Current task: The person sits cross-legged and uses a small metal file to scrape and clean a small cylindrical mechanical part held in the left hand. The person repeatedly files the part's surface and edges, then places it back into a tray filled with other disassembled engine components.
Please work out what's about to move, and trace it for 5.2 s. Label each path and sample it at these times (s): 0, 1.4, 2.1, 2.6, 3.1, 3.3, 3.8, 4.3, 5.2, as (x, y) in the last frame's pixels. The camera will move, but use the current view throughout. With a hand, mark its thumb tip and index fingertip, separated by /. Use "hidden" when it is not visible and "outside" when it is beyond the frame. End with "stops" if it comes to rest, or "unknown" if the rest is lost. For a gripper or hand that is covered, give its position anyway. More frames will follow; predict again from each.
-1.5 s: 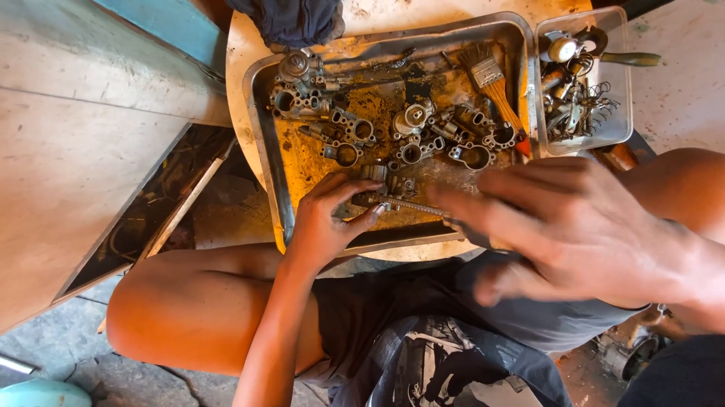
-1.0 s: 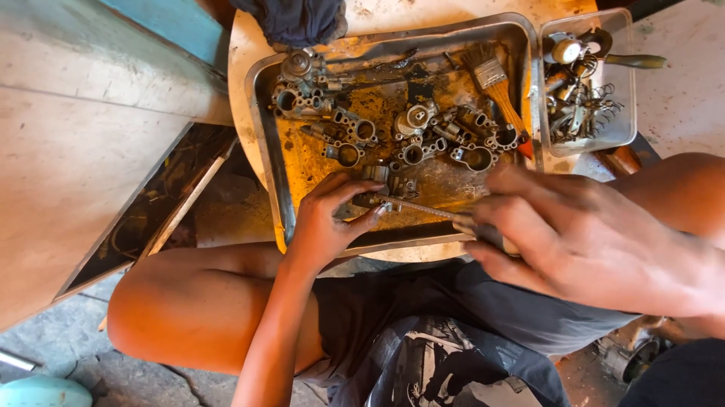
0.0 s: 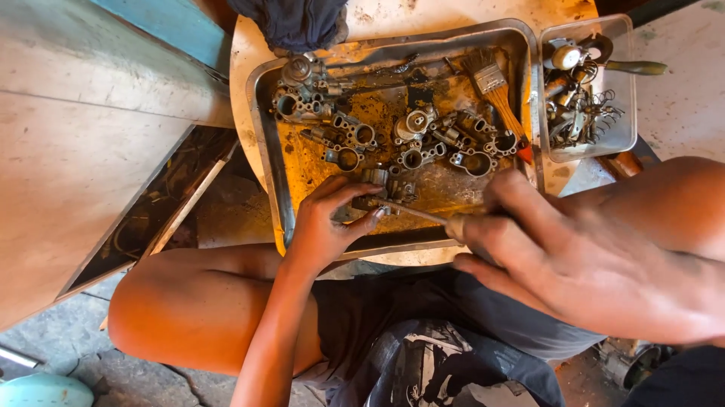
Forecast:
black and cream tool handle: (476, 234) (476, 229) (500, 214) (510, 205) (522, 194) (526, 183) (488, 203) (466, 230) (483, 231)
thin metal file shaft: (412, 210) (416, 209) (428, 206) (424, 206) (427, 199) (430, 194) (420, 199) (407, 209) (412, 210)
right hand: (466, 263)/(476, 223) (449, 251)/(480, 204) (478, 233)/(471, 196) (483, 190)/(488, 192) (499, 176)/(497, 177) (498, 166)/(500, 172) (459, 228)/(475, 167) (468, 255)/(448, 199) (470, 279)/(488, 243)

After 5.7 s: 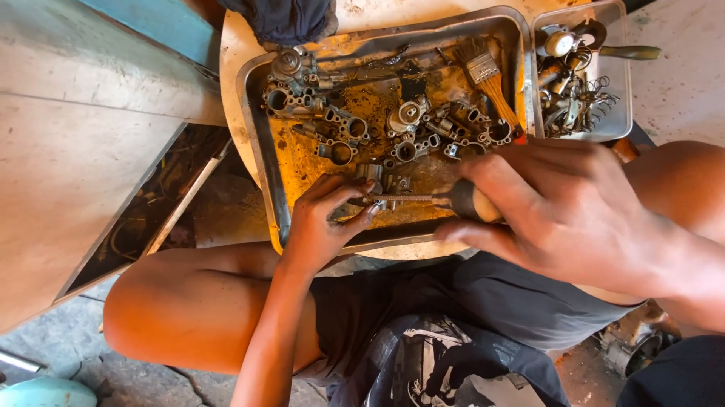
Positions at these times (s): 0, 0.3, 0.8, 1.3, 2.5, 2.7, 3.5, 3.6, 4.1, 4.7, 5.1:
black and cream tool handle: (472, 200) (466, 220) (474, 216) (488, 230) (491, 220) (491, 221) (489, 220) (488, 220) (505, 221) (503, 204) (495, 213)
thin metal file shaft: (403, 198) (404, 203) (406, 200) (412, 211) (411, 206) (412, 207) (411, 206) (411, 206) (416, 200) stops
right hand: (438, 244)/(468, 171) (444, 249)/(462, 207) (451, 229)/(454, 211) (462, 249)/(466, 236) (465, 236)/(463, 225) (464, 245)/(462, 223) (463, 242)/(462, 223) (464, 242)/(464, 220) (472, 227)/(469, 199) (471, 202)/(470, 182) (470, 255)/(473, 185)

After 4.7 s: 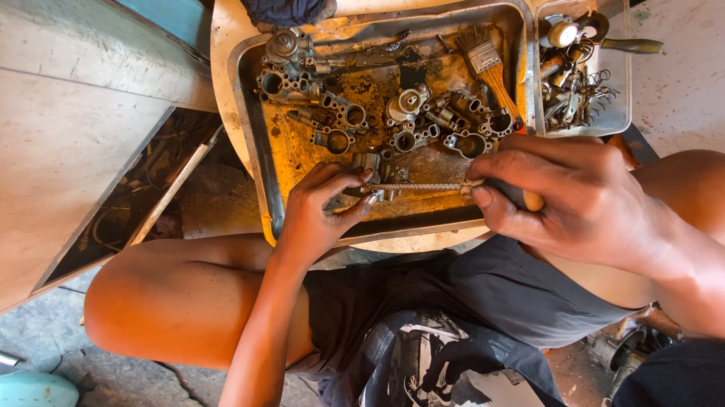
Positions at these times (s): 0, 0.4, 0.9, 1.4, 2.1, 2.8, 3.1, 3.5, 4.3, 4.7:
black and cream tool handle: (507, 194) (497, 204) (477, 214) (502, 200) (507, 189) (508, 213) (498, 193) (514, 165) (518, 161) (514, 166)
right hand: (475, 192)/(473, 171) (471, 247)/(476, 175) (456, 237)/(475, 188) (476, 226)/(461, 192) (485, 213)/(471, 183) (453, 241)/(468, 210) (479, 245)/(477, 203) (487, 197)/(464, 169) (493, 198)/(471, 170) (490, 206)/(466, 180)

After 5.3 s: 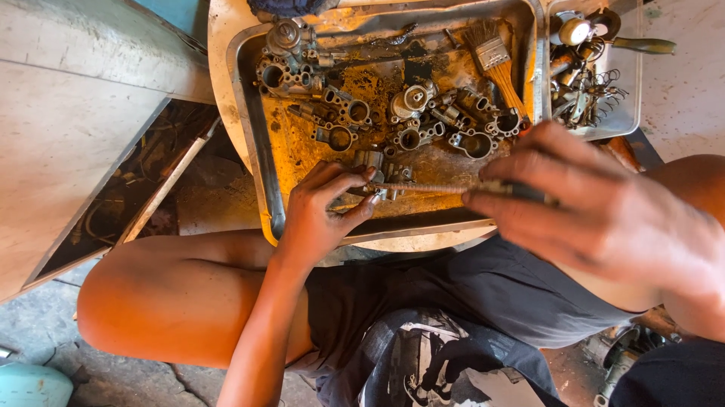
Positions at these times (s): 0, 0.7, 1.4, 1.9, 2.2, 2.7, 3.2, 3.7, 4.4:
black and cream tool handle: (519, 191) (499, 202) (475, 221) (478, 211) (473, 222) (507, 197) (538, 175) (554, 188) (532, 199)
thin metal file shaft: (421, 188) (416, 195) (409, 199) (402, 195) (408, 195) (402, 187) (387, 186) stops
right hand: (492, 227)/(477, 203) (482, 218)/(503, 210) (436, 247)/(492, 219) (442, 257)/(448, 216) (421, 233)/(508, 219) (499, 188)/(455, 169) (445, 179)/(486, 202) (467, 192)/(413, 165) (443, 193)/(489, 217)

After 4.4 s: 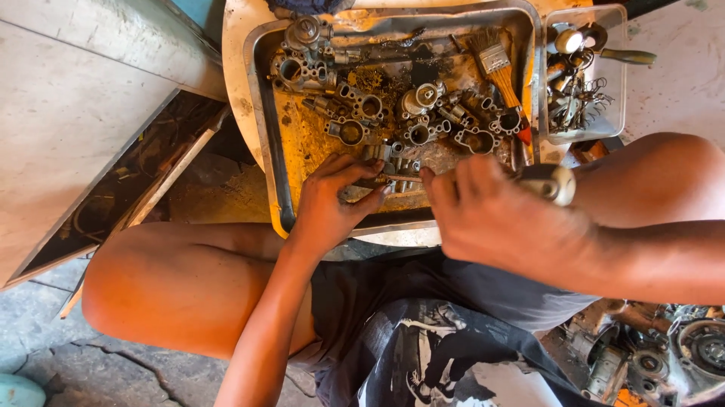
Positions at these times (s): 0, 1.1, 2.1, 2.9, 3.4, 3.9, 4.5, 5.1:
small metal carburetor body: (385, 168) (388, 171) (388, 170) (386, 172) (385, 170) (391, 174) (403, 168) (409, 168)
black and cream tool handle: (542, 184) (551, 155) (542, 184) (540, 161) (531, 198) (530, 182) (530, 159) (528, 195)
thin metal file shaft: (402, 177) (406, 177) (404, 178) (402, 182) (401, 181) (416, 183) (452, 139) (484, 141)
left hand: (384, 189)/(379, 176) (385, 190)/(385, 162) (387, 189)/(384, 165) (390, 193)/(382, 171) (388, 190)/(384, 168) (391, 197)/(383, 182) (398, 183)/(401, 163) (394, 183)/(394, 180)
right hand: (456, 180)/(501, 202) (463, 173)/(460, 161) (477, 184)/(474, 182) (455, 177)/(493, 194) (446, 202)/(466, 197) (461, 179)/(463, 191) (496, 164)/(484, 165) (506, 212)/(484, 163)

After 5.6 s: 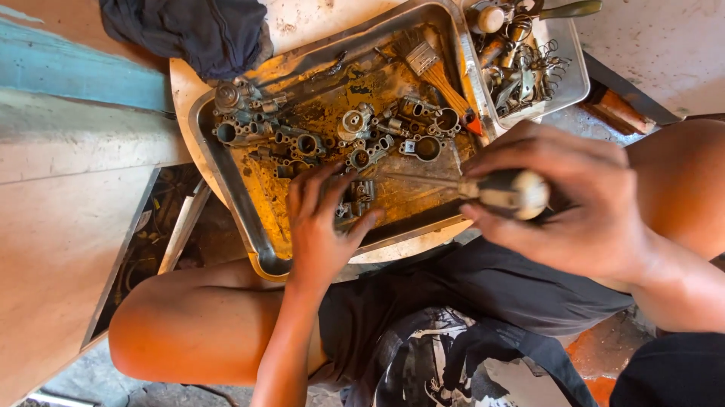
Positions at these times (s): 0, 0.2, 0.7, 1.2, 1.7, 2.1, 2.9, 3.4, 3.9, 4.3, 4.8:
small metal carburetor body: (352, 198) (350, 198) (340, 213) (342, 217) (351, 217) (355, 216) (360, 213) (358, 213) (355, 210) stops
black and cream tool handle: (510, 193) (500, 175) (502, 167) (476, 179) (484, 259) (491, 268) (512, 269) (509, 246) (505, 191) (676, 172) (393, 230)
thin metal file shaft: (415, 179) (402, 185) (405, 192) (387, 202) (389, 225) (398, 227) (423, 229) (422, 222) (439, 192) (302, 189) (206, 225)
left hand: (386, 210)/(354, 169) (367, 197)/(355, 182) (342, 223)/(345, 210) (361, 226)/(355, 211) (371, 226)/(363, 211) (374, 222)/(366, 207) (379, 220)/(369, 204) (375, 216)/(367, 199) (432, 237)/(418, 184) (265, 206)/(263, 205) (126, 235)/(230, 246)
right hand: (462, 213)/(475, 176) (461, 191)/(471, 165) (456, 199)/(471, 141) (433, 203)/(449, 168) (445, 273)/(455, 252) (456, 272)/(464, 259) (489, 282)/(499, 249) (509, 267)/(502, 230) (475, 212)/(493, 179) (649, 188)/(682, 139) (377, 254)/(361, 221)

